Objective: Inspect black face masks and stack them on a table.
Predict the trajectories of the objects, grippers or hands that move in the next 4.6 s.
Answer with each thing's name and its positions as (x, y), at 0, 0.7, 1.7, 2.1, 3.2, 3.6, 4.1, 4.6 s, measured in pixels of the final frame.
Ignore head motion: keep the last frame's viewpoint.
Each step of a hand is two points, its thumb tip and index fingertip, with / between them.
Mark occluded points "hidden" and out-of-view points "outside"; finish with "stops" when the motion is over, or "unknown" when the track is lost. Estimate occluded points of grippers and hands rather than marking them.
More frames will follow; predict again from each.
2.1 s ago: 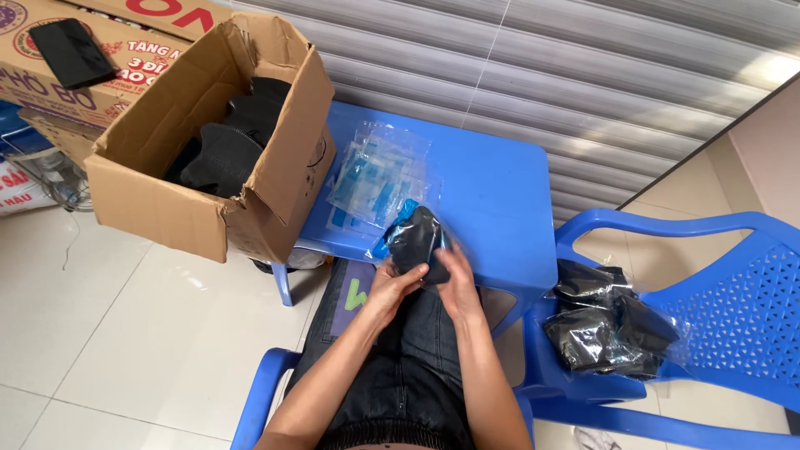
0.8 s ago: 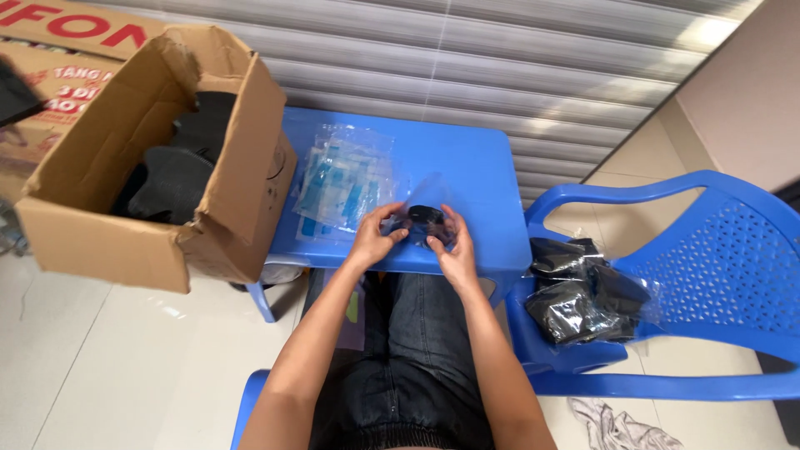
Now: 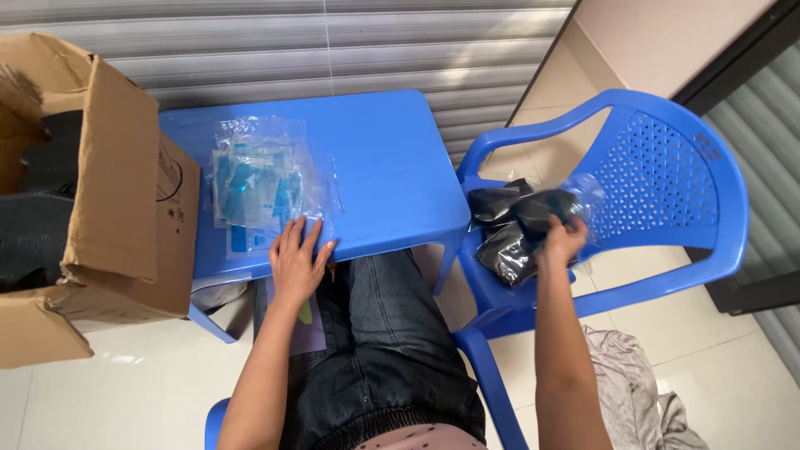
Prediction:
clear plastic bag of black masks: (554, 209) (553, 229) (534, 229) stops
bundle of black face masks: (28, 238) (28, 238) (38, 234) (10, 226) (334, 205) (339, 198) (308, 245) (291, 249)
left hand: (332, 244)/(320, 224) (333, 252)/(312, 217) (32, 237)/(7, 193) (4, 230)/outside (330, 220)/(332, 182) (321, 225)/(269, 189) (317, 253)/(308, 249) (313, 255)/(302, 253)
right hand: (549, 210)/(576, 212) (560, 226)/(614, 231) (309, 301)/(295, 292) (315, 306)/(298, 302) (351, 215)/(354, 187) (353, 212)/(363, 190) (325, 250)/(337, 216) (319, 258)/(314, 245)

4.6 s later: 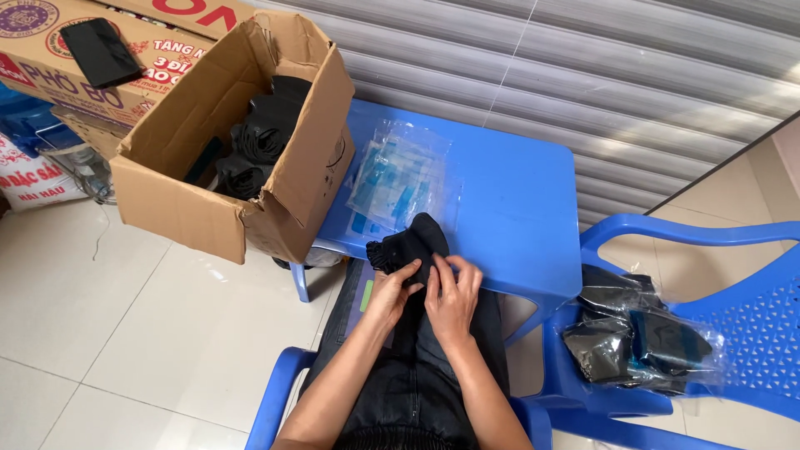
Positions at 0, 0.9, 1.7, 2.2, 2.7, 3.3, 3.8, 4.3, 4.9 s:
right hand: (434, 268)/(435, 255) (492, 252)/(508, 241) (435, 263)/(452, 236) (434, 270)/(448, 239) (445, 266)/(448, 258) (503, 247)/(509, 246) (500, 248)/(504, 246) (498, 254)/(507, 243) (442, 261)/(450, 235)

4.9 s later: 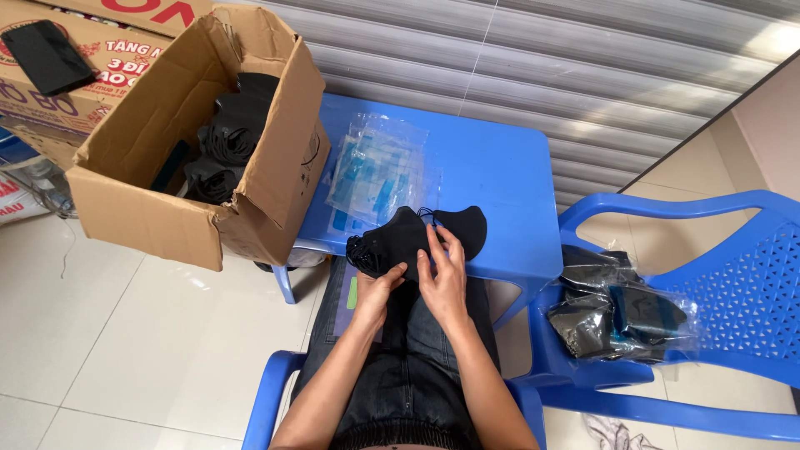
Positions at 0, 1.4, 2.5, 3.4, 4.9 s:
bundle of black face masks: (391, 246) (375, 245) (388, 258) stops
single black face mask: hidden hidden hidden (387, 263) (447, 233)
left hand: (408, 265)/(399, 256) (393, 265)/(380, 256) (405, 271)/(387, 260) stops
right hand: (422, 252)/(428, 225) (468, 238)/(482, 231) (416, 265)/(424, 236) (414, 265)/(414, 257) (427, 247)/(423, 235)

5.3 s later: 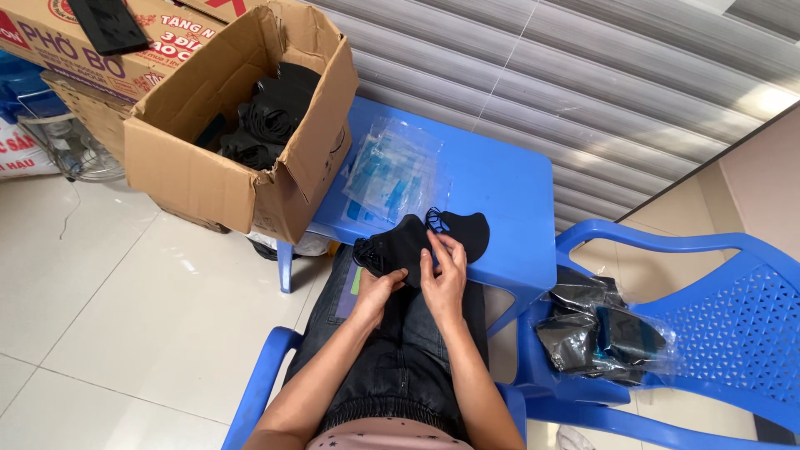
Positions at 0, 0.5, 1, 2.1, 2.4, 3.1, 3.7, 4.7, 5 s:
single black face mask: hidden (388, 249) (463, 215) (462, 230) (469, 231) (469, 231) hidden hidden hidden
single black face mask: hidden hidden hidden hidden hidden (402, 240) (488, 216) (510, 216) (510, 216)
right hand: (424, 251)/(427, 230) (413, 262)/(413, 253) (472, 236)/(479, 237) (473, 246)/(483, 234) (433, 252)/(439, 234) (418, 263)/(418, 252) (478, 237)/(487, 234) (450, 245)/(457, 234) (419, 261)/(430, 237)

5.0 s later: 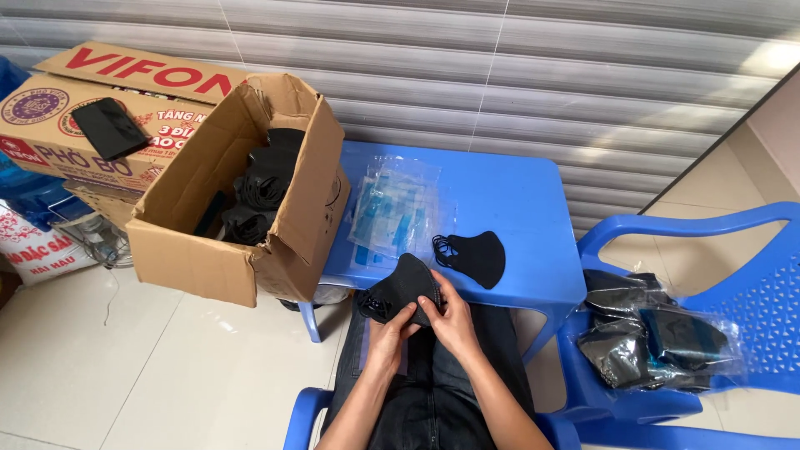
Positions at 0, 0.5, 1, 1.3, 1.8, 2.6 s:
single black face mask: hidden hidden (407, 287) (393, 293) (456, 250) (476, 254)
right hand: (422, 298)/(429, 271) (421, 300)/(422, 276) (423, 297)/(424, 277) (419, 301)/(416, 294) (473, 263)/(477, 263) (488, 266)/(503, 251)

